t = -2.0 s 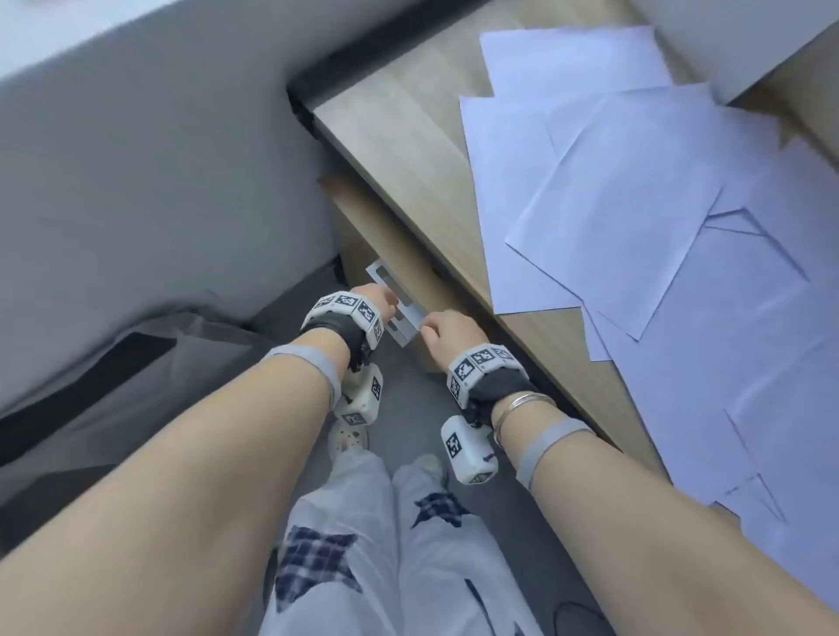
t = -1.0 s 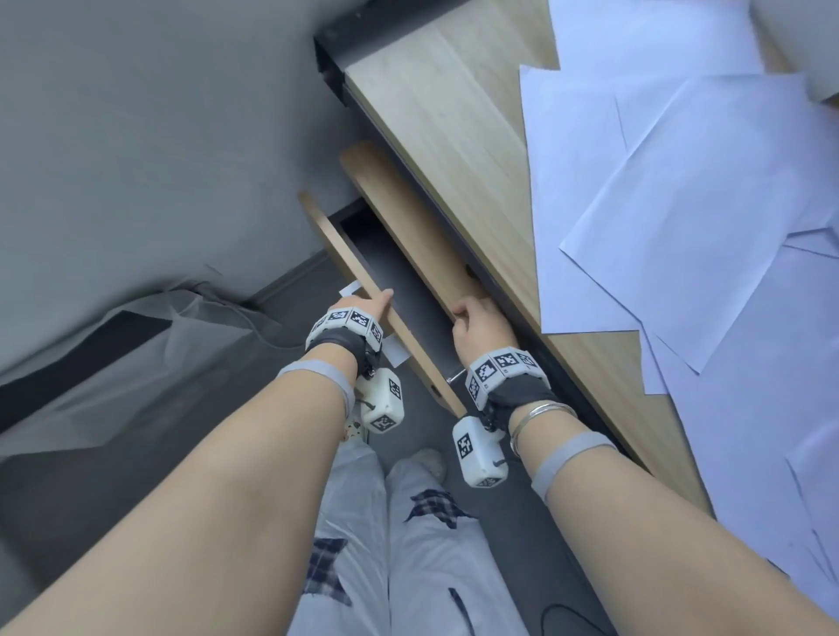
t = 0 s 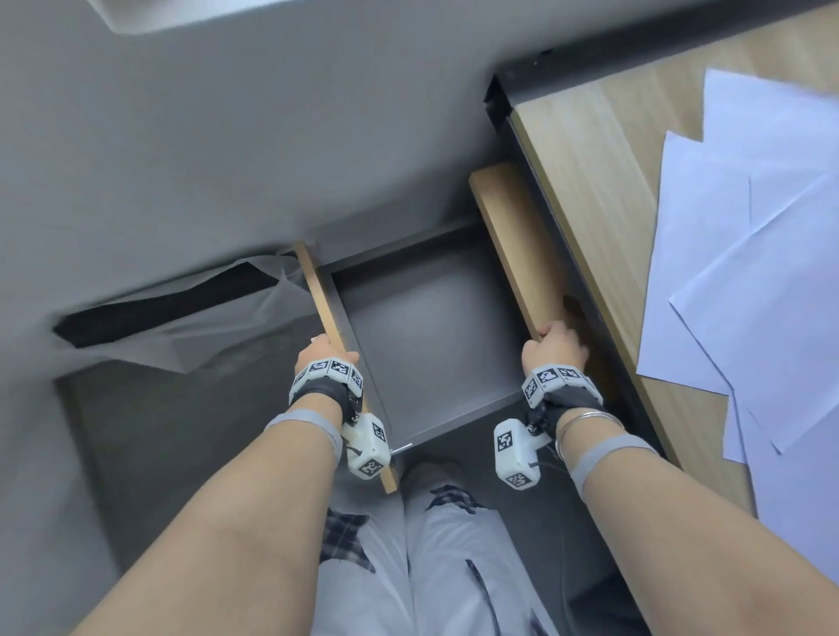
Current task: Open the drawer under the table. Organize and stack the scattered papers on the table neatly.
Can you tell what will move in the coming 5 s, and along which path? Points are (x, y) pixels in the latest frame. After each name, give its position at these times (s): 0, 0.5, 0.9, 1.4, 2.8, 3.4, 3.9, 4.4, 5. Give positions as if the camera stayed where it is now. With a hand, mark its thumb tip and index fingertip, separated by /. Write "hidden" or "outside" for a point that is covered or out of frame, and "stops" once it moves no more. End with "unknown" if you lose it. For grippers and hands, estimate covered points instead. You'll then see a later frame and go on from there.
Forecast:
main stack of white paper: (773, 302) (773, 302) (773, 302) (773, 302) (826, 332) outside outside (832, 332) (828, 330)
left hand: (350, 356)/(337, 355) (326, 367)/(311, 368) (357, 337)/(349, 324) (636, 268)/(624, 248) (807, 279)/(789, 234) (815, 237)/(804, 204) (823, 223)/(817, 206) (796, 200)/(774, 186) (761, 264)/(812, 187)
right hand: (544, 349)/(543, 332) (541, 352)/(543, 332) (535, 335)/(518, 335) (800, 384)/(761, 368) outside outside outside outside outside

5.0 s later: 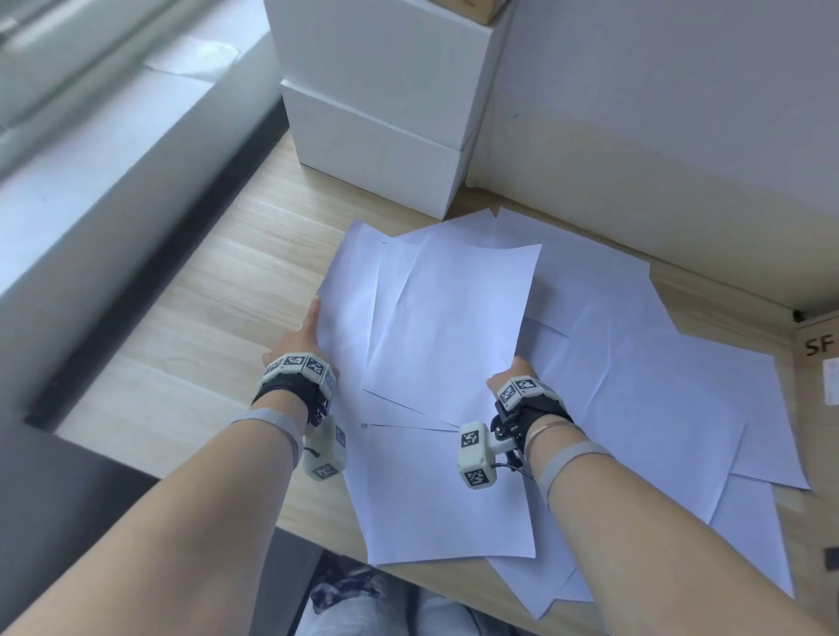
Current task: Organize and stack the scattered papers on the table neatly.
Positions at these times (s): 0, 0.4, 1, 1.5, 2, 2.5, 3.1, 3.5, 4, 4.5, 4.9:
main stack of white paper: (422, 354) (420, 358) (415, 350) (392, 344) (371, 325) (360, 263) (375, 151) (417, 62) (396, 257) (396, 258) (423, 227)
left hand: (330, 370)/(318, 299) (315, 334)/(300, 353) (323, 347)/(302, 366) (327, 334)/(308, 351) (322, 348)/(312, 338) (307, 297)/(294, 284) (308, 209)/(296, 191) (348, 167)/(338, 158) (358, 253)/(339, 233) (361, 279)/(351, 266) (361, 217)/(368, 216)
right hand: (496, 378)/(498, 369) (496, 384)/(502, 373) (489, 376)/(491, 368) (458, 360)/(456, 350) (444, 352)/(456, 334) (427, 335)/(452, 307) (462, 258)/(457, 245) (500, 189)/(527, 180) (450, 249)/(457, 240) (437, 286)/(445, 270) (472, 244)/(476, 237)

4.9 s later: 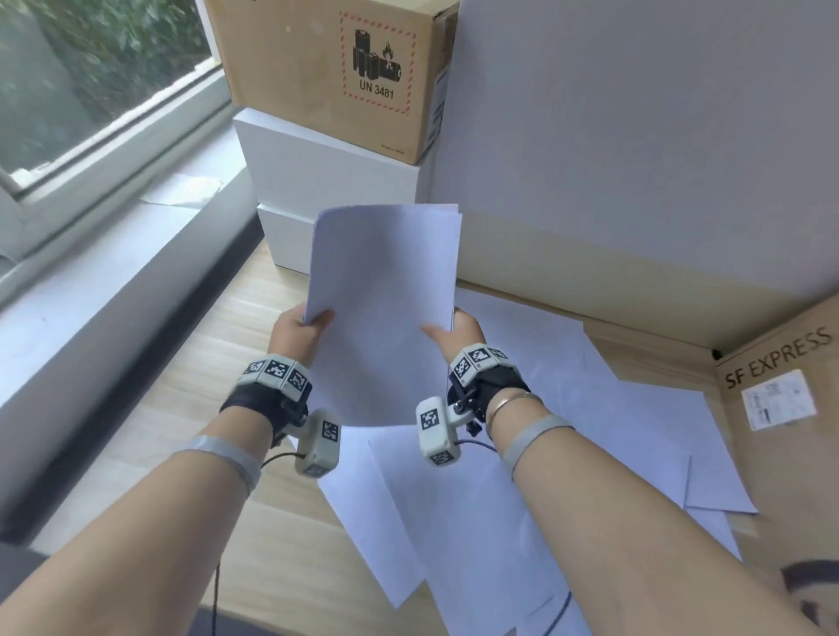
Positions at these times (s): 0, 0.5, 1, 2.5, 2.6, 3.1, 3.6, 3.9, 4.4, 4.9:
main stack of white paper: (380, 315) (436, 421) (465, 439) (493, 444) (497, 451) (500, 461) (497, 456) (492, 457) (483, 452) (475, 451)
fanned bunch of white sheets: hidden (622, 452) (621, 486) (634, 507) (639, 518) (638, 525) (664, 503) (617, 471) (589, 479) (568, 478)
left hand: (328, 312)/(333, 310) (386, 404)/(386, 407) (426, 415)/(424, 418) (457, 421)/(456, 423) (461, 424)/(460, 425) (466, 433)/(465, 438) (463, 431)/(461, 432) (460, 433)/(462, 439) (456, 435)/(461, 436) (453, 434)/(455, 435)
right hand: (423, 324)/(426, 318) (582, 459)/(586, 466) (627, 510)/(678, 519) (685, 508)/(699, 504) (686, 517)/(691, 523) (707, 538)/(720, 531) (737, 522)/(734, 501) (679, 493)/(680, 483) (655, 484)/(657, 482) (632, 501)/(646, 499)

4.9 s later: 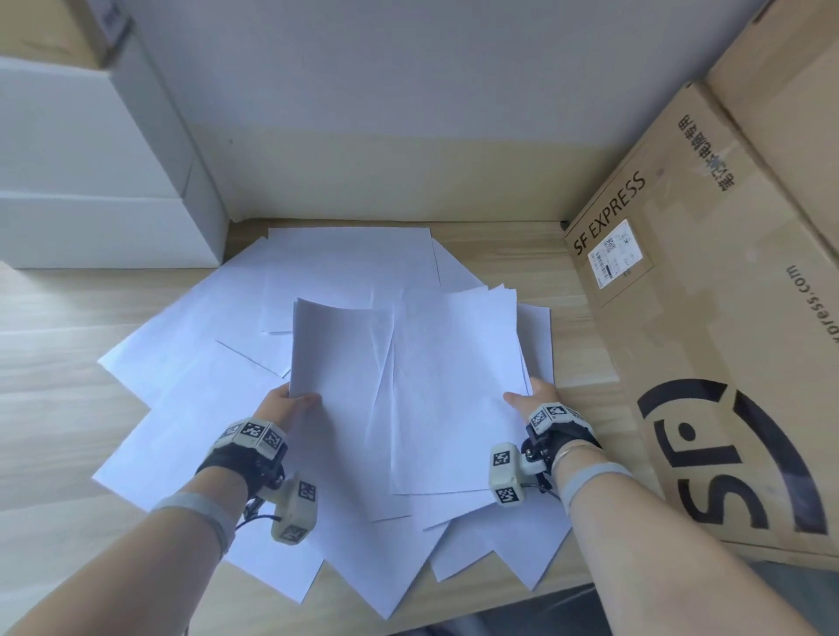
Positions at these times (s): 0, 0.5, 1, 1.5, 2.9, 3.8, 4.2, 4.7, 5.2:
main stack of white paper: (345, 409) (356, 414) (359, 418) (356, 419) (334, 400) (334, 404) (356, 396) (367, 399) (365, 400)
fanned bunch of white sheets: (452, 393) (499, 382) (535, 359) (517, 349) hidden hidden hidden hidden hidden
thin bunch of white sheets: hidden hidden hidden hidden (497, 466) (473, 442) (480, 437) (523, 440) (500, 388)
left hand: (315, 401)/(317, 401) (304, 403)/(306, 401) (305, 409)/(308, 406) (303, 408)/(308, 406) (285, 410)/(275, 408) (286, 408)/(280, 405) (311, 394)/(305, 392) (326, 397)/(315, 392) (326, 401)/(324, 399)
right hand: (510, 394)/(523, 385) (560, 388)/(565, 388) (603, 385)/(597, 381) (577, 371)/(575, 368) (433, 390)/(435, 389) (498, 406)/(524, 398) (505, 412)/(524, 409) (588, 398)/(577, 403) (559, 379)/(551, 375)

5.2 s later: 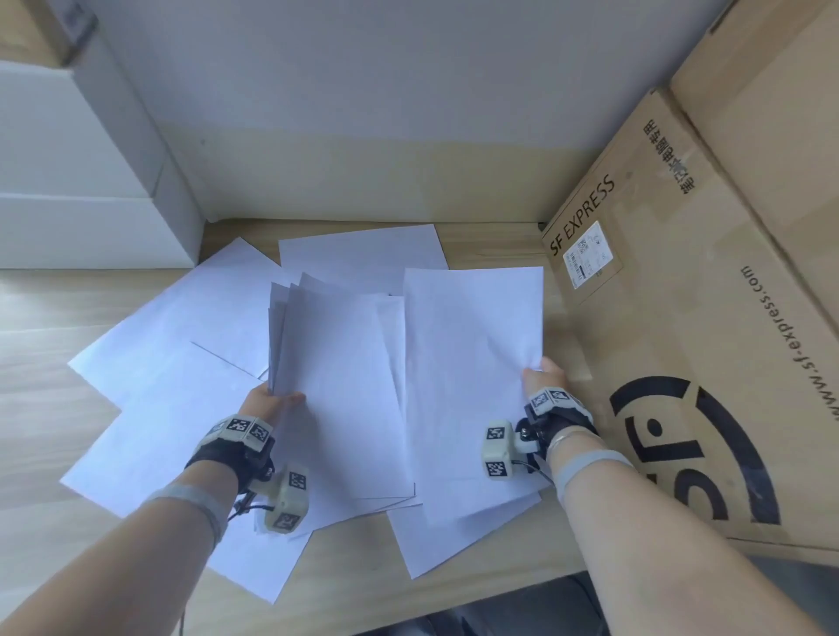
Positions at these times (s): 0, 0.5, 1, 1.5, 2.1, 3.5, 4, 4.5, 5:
main stack of white paper: (341, 400) (349, 398) (326, 375) (324, 373) (329, 378) (342, 412) (326, 418) (326, 415) (315, 413)
small bunch of white sheets: (363, 258) (363, 258) (363, 258) (398, 259) (420, 280) (475, 383) (485, 382) (482, 366) (440, 378)
left hand: (300, 401)/(298, 400) (312, 384)/(299, 388) (278, 376)/(272, 386) (281, 375)/(273, 383) (285, 379)/(278, 386) (300, 409)/(292, 417) (285, 416)/(279, 422) (280, 418)/(273, 419) (278, 415)/(271, 413)
right hand: (532, 378)/(524, 374) (405, 375)/(402, 365) (435, 299)/(440, 292) (436, 303)/(461, 280) (445, 310)/(468, 302) (492, 384)/(527, 360) (548, 367)/(542, 366) (551, 343)/(546, 345) (518, 342)/(510, 350)

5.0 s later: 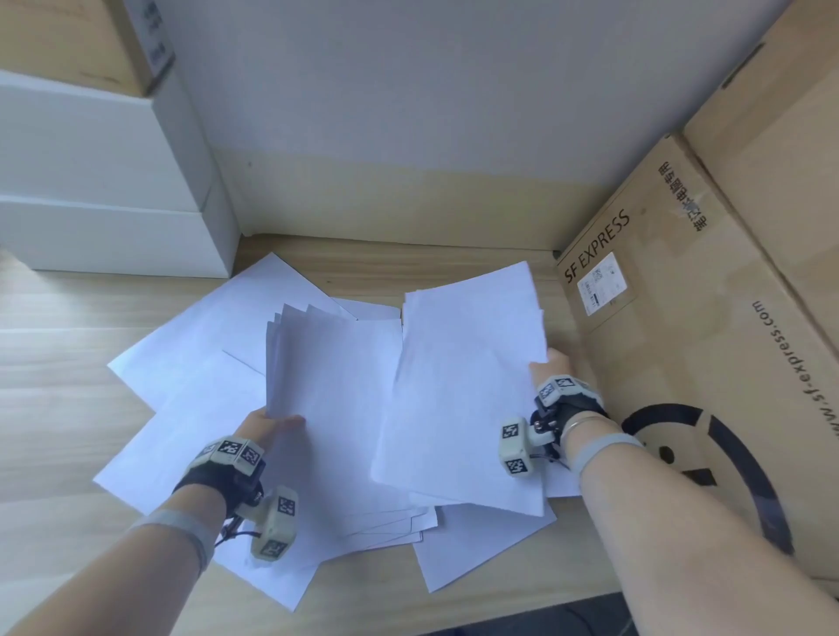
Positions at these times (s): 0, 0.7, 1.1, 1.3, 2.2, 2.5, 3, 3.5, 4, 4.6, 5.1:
main stack of white paper: (336, 422) (360, 419) (368, 303) (362, 274) (345, 302) (350, 308) (340, 309) (276, 373) (207, 433) (189, 415) (191, 416)
white paper sheet: hidden hidden (264, 516) (264, 516) (264, 516) (264, 516) (264, 516) (264, 516) (264, 516) (207, 374) (173, 328)
left hand: (300, 422)/(294, 419) (323, 417)/(314, 417) (320, 336)/(315, 334) (306, 301)/(291, 286) (243, 192)/(247, 207) (267, 242)/(250, 217) (314, 337)/(300, 335) (234, 394)/(231, 392) (150, 460)/(139, 464) (133, 445)/(127, 445) (136, 441)/(136, 439)
right hand: (533, 364)/(526, 370) (400, 384)/(417, 379) (428, 316)/(429, 303) (422, 282)/(431, 274) (372, 292)/(414, 284) (390, 304)/(401, 295) (374, 339)/(395, 338) (321, 361)/(334, 365) (307, 423)/(303, 400) (313, 357)/(341, 353) (296, 356)/(299, 355)

